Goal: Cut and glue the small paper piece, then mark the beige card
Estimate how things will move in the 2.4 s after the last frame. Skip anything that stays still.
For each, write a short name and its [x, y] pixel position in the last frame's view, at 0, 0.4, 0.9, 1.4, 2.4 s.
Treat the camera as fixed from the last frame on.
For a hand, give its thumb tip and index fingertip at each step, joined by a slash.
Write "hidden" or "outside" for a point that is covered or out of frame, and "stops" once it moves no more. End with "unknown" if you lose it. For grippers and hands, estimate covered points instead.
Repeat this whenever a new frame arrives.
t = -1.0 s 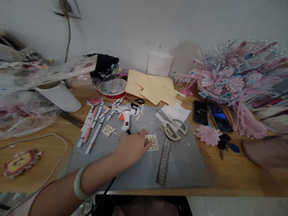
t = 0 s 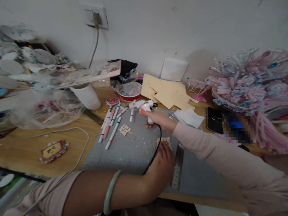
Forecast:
white hot glue gun: [146, 109] [215, 55] [190, 128] [189, 133] [188, 141]
left hand: [170, 160]/[168, 148] [170, 162]/[170, 149] [173, 167]/[169, 150] [172, 167]/[168, 148] [170, 163]/[170, 151]
right hand: [142, 112]/[142, 118] [210, 60]/[208, 62] [193, 131]/[192, 146] unknown

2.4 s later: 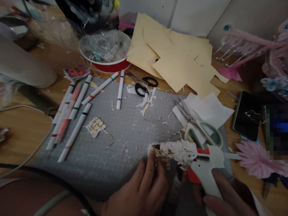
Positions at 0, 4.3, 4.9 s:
white hot glue gun: [202, 164] hidden [207, 172]

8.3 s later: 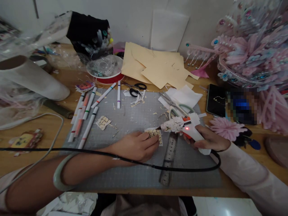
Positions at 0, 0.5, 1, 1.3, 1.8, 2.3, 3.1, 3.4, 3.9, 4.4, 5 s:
white hot glue gun: [188, 127] [189, 129] [190, 129] [191, 129] [195, 126] [135, 91] [142, 95] [138, 95] [133, 98] [135, 96] [137, 94]
left hand: [153, 151]/[157, 144] [153, 150]/[157, 144] [153, 150]/[156, 145] [152, 150]/[157, 144] [152, 150]/[157, 145] [153, 152]/[157, 146] [158, 171]/[165, 145] [158, 169]/[171, 146] [158, 163]/[165, 142] [159, 162]/[161, 145] [156, 159]/[160, 146]
right hand: [192, 145]/[188, 140] [194, 147]/[189, 142] [195, 146]/[190, 141] [195, 146]/[191, 140] [200, 145]/[194, 140] [140, 105]/[143, 104] [142, 97]/[150, 102] [138, 99]/[144, 107] [135, 121]/[139, 124] unknown

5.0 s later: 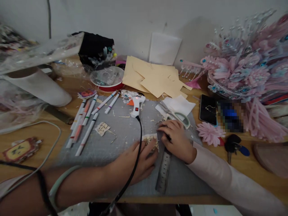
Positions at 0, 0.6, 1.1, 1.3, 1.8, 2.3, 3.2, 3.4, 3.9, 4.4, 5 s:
right hand: [163, 135]/[156, 132] [156, 137]/[155, 134] [159, 135]/[156, 134] [159, 135]/[155, 135] [158, 139]/[154, 138] [159, 142]/[154, 141] [159, 139]/[153, 138] [159, 140]/[153, 138] [160, 138]/[153, 135] [160, 140]/[152, 138] [161, 139]/[150, 133]

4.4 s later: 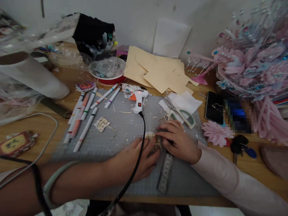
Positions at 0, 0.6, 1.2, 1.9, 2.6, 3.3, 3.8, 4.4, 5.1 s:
right hand: [163, 138]/[155, 136] [164, 137]/[153, 131] [165, 139]/[153, 135] [164, 138]/[152, 135] [160, 137]/[150, 131] [161, 137]/[151, 131] [161, 138]/[151, 134] [158, 145]/[149, 138] [156, 140]/[149, 136]

